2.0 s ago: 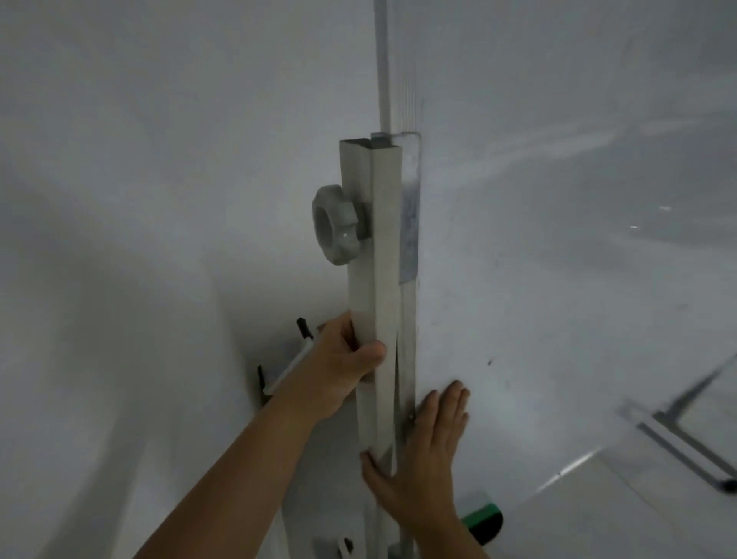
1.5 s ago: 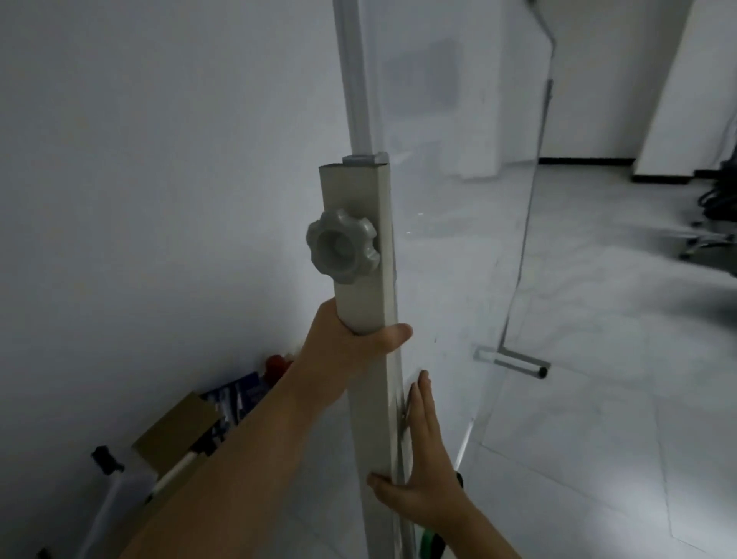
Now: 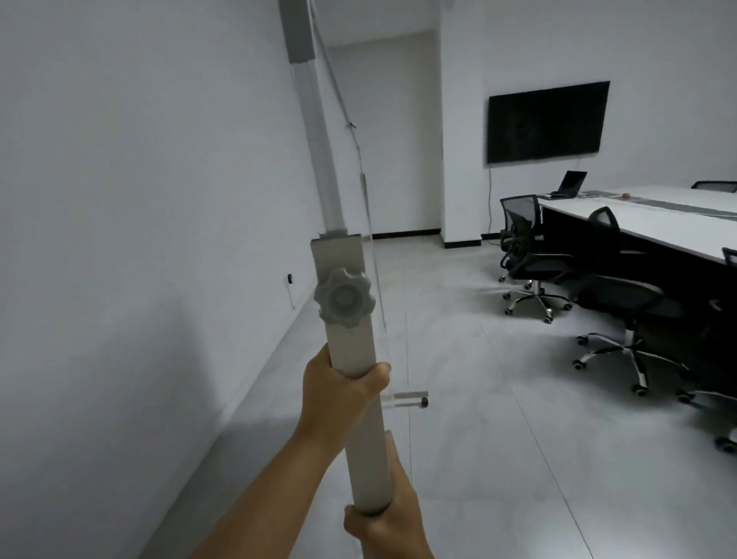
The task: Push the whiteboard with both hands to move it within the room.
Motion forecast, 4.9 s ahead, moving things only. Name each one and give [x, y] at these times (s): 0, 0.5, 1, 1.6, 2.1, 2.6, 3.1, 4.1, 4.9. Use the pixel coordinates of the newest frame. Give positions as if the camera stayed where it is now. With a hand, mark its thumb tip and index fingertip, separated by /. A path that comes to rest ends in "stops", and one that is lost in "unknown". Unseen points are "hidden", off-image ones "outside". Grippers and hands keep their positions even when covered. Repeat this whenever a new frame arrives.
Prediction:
whiteboard on wheeled stand: [355, 277] [329, 247] [329, 225] [333, 207] [341, 197] [344, 196] [354, 190] [351, 184] [358, 181]
left hand: [388, 357]/[371, 359] [331, 281]/[317, 279] [322, 243]/[314, 242] [322, 222]/[314, 220] [330, 211]/[323, 208] [339, 203]/[335, 201] [347, 196]/[343, 193] [343, 189]/[339, 188] [352, 185]/[350, 182]

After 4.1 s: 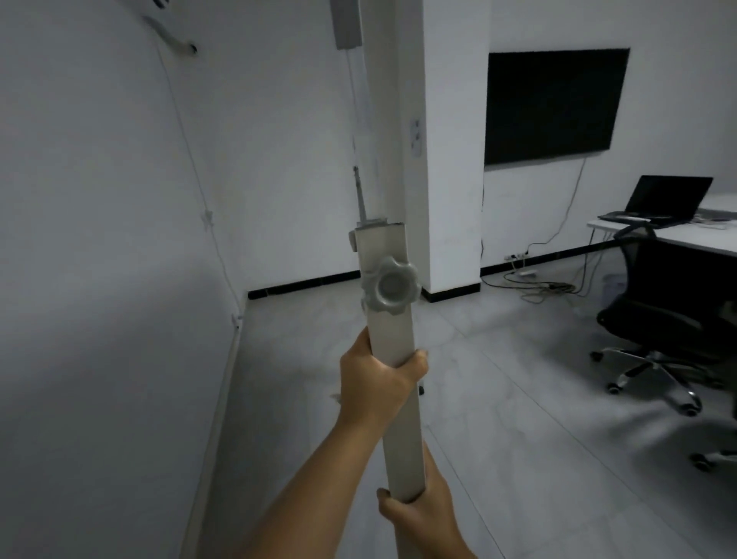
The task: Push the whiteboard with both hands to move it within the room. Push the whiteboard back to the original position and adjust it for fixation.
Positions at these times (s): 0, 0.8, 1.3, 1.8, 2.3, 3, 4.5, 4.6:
whiteboard on wheeled stand: [385, 259] [323, 206] [305, 196] [306, 190] [308, 183] [295, 188] [271, 211] [270, 210]
left hand: [429, 348]/[411, 352] [335, 238]/[327, 231] [311, 220]/[304, 216] [308, 207]/[303, 204] [310, 198]/[305, 195] [289, 196]/[287, 192] [252, 222]/[251, 220] [249, 223]/[248, 218]
right hand: [378, 500]/[406, 423] [314, 299]/[342, 283] [297, 266]/[319, 255] [295, 242]/[315, 236] [298, 234]/[316, 228] [281, 225]/[297, 224] [250, 256]/[265, 255] [248, 257]/[262, 253]

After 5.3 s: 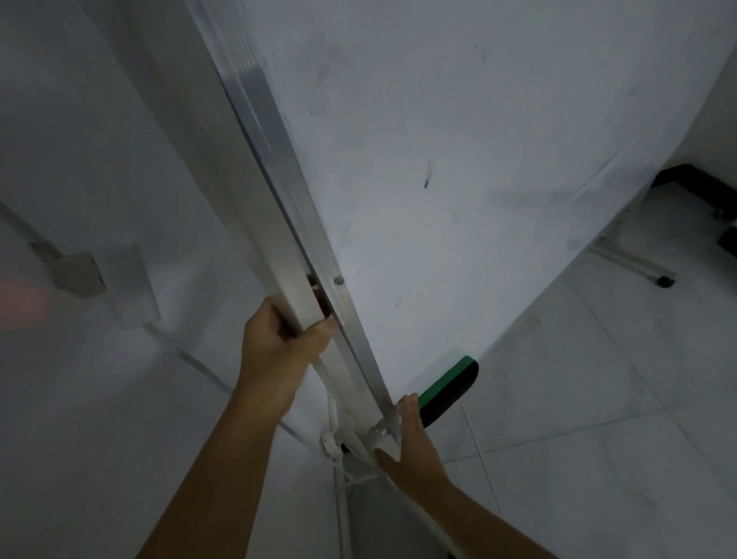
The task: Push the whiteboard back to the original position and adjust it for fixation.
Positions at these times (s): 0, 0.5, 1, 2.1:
whiteboard on wheeled stand: [484, 150] [412, 227] [363, 270] outside
left hand: [335, 317]/[323, 299] [406, 392]/[336, 388] [386, 402]/[324, 413] unknown
right hand: [363, 435]/[406, 390] [472, 341]/[491, 342] [452, 367]/[453, 369] unknown

